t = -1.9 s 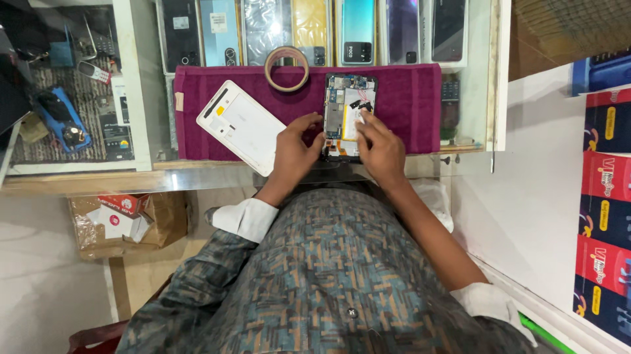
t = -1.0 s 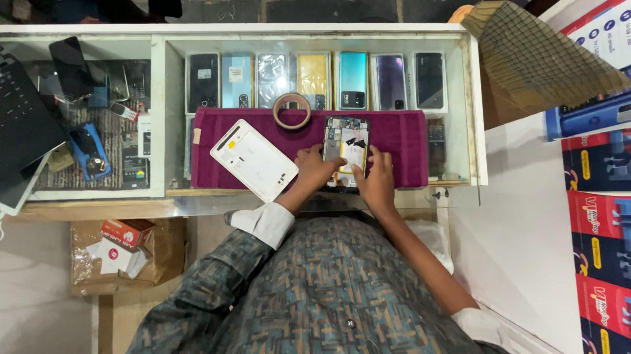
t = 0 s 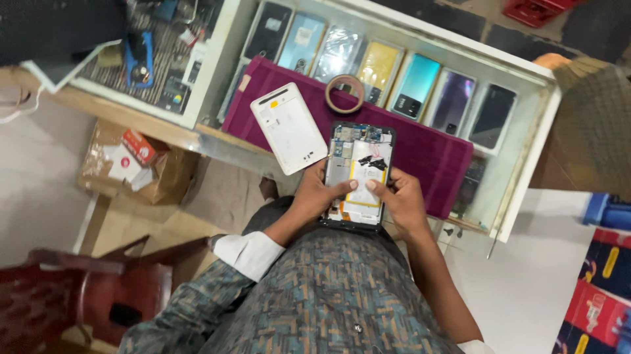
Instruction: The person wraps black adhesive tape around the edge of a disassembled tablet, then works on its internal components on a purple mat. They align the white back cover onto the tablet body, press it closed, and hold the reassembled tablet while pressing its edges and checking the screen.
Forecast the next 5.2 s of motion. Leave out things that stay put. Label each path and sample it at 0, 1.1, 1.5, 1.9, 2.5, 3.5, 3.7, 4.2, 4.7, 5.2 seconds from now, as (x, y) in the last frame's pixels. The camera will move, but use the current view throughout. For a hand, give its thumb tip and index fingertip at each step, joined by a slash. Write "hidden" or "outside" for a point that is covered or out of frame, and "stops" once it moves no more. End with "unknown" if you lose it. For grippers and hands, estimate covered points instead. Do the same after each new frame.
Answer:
opened tablet body with exposed battery: (359, 177) (134, 126) (162, 117) (183, 114) (190, 78) (159, 58) (163, 61) (170, 64) stops
white tablet back cover: (289, 128) (259, 123) (263, 113) (289, 89) (221, 66) (191, 44) (195, 48) (202, 53) stops
left hand: (354, 183)/(351, 165) (133, 135)/(135, 123) (160, 123)/(153, 109) (187, 122)/(143, 97) (184, 77)/(195, 76) (149, 62)/(167, 68) (152, 66)/(171, 69) (161, 71)/(177, 71) (167, 70)/(180, 69) (168, 73)/(180, 72)
right hand: (370, 181)/(367, 174) (291, 134)/(296, 133) (302, 119)/(306, 120) (340, 99)/(343, 98) (292, 71)/(302, 74) (243, 128)/(238, 118) (244, 130)/(240, 121) (248, 127)/(242, 121) (249, 121)/(249, 114) (247, 118)/(248, 114)

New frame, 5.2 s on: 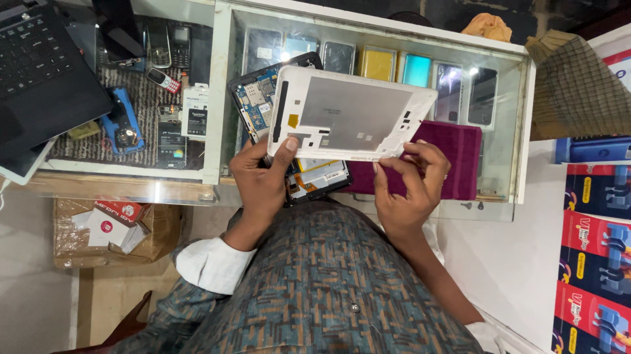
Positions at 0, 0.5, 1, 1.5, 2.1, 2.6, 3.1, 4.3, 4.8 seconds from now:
white tablet back cover: (349, 115) (347, 119) (331, 106) (337, 109) (336, 111) (337, 114) stops
left hand: (293, 141)/(293, 134) (294, 143)/(294, 138) (279, 137)/(284, 135) (281, 140)/(288, 140) (285, 144)/(290, 143) (285, 146)/(291, 147) (286, 144)/(292, 146) stops
right hand: (375, 163)/(382, 160) (369, 161)/(378, 158) (395, 155)/(404, 153) (370, 157)/(365, 151) (377, 155)/(368, 150) (377, 158)/(369, 154) (376, 158)/(369, 153) (373, 163)/(378, 155) (370, 164)/(371, 156)

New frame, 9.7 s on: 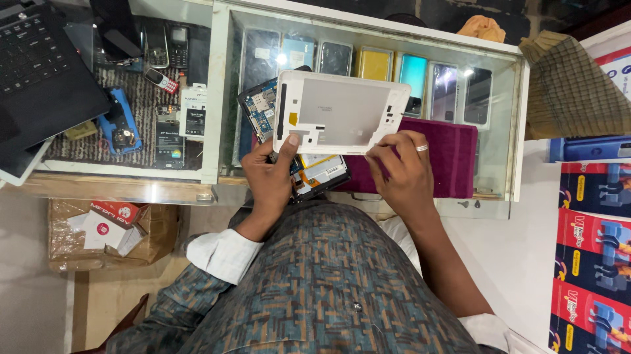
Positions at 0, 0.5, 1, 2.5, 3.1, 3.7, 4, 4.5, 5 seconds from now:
opened tablet body with exposed battery: (294, 134) (295, 134) (297, 136) (297, 140) (299, 138) (300, 138) (301, 139) (302, 143) (298, 149)
right hand: (370, 157)/(374, 153) (371, 156)/(375, 152) (369, 163)/(376, 156) (366, 164)/(364, 156) (372, 158)/(365, 158) (376, 157)/(369, 155) (379, 157)/(374, 152) (376, 157)/(415, 123) (372, 161)/(387, 129)

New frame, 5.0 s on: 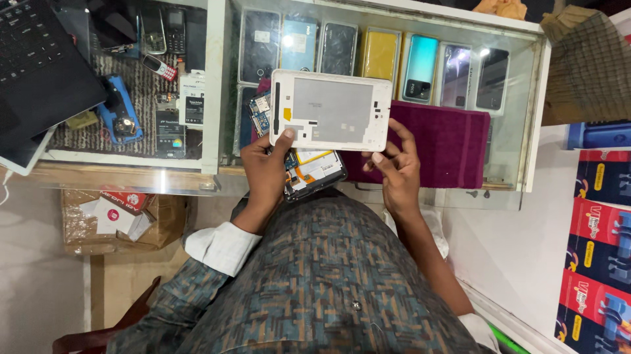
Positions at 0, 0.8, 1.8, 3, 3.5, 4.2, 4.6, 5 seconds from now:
white tablet back cover: (330, 110) (334, 109) (334, 111) (337, 113) (332, 108) (332, 112) (332, 111) (342, 116)
left hand: (289, 132)/(296, 133) (294, 133)/(300, 135) (293, 132)/(300, 134) (294, 136)/(301, 136) (288, 135)/(294, 135) (284, 139)/(289, 138) (282, 140)/(287, 138) (285, 146)/(288, 143)
right hand: (373, 153)/(389, 120) (369, 150)/(366, 141) (389, 158)/(383, 154) (372, 148)/(376, 144) (400, 142)/(405, 142) (419, 156)/(418, 149) (401, 154)/(401, 149) (382, 157)/(380, 152)

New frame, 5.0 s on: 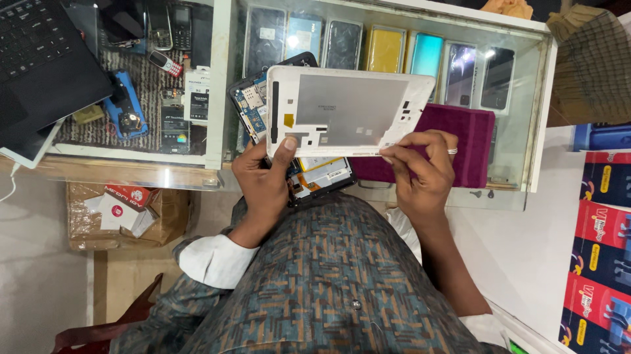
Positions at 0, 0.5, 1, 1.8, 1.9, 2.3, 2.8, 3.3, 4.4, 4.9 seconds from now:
opened tablet body with exposed battery: (293, 130) (296, 131) (293, 130) (300, 137) (301, 137) (300, 138) (304, 143) (298, 121) (381, 52) (366, 50)
white tablet back cover: (347, 112) (346, 111) (346, 111) (361, 127) (362, 128) (364, 139) (365, 131) (360, 75) outside outside
left hand: (290, 141)/(293, 139) (290, 140)/(297, 141) (289, 140)/(294, 138) (294, 149)/(299, 144) (295, 148)/(300, 145) (293, 151)/(297, 146) (297, 155)/(299, 152) (287, 119)/(297, 119) outside/(384, 0) (356, 32)/(367, 29)
right hand: (386, 154)/(385, 149) (389, 155)/(385, 151) (383, 161)/(382, 156) (413, 151)/(409, 147) (413, 152)/(410, 150) (414, 159)/(419, 165) (421, 157)/(441, 135) (403, 157)/(424, 133) (625, 108)/outside (611, 163)/outside

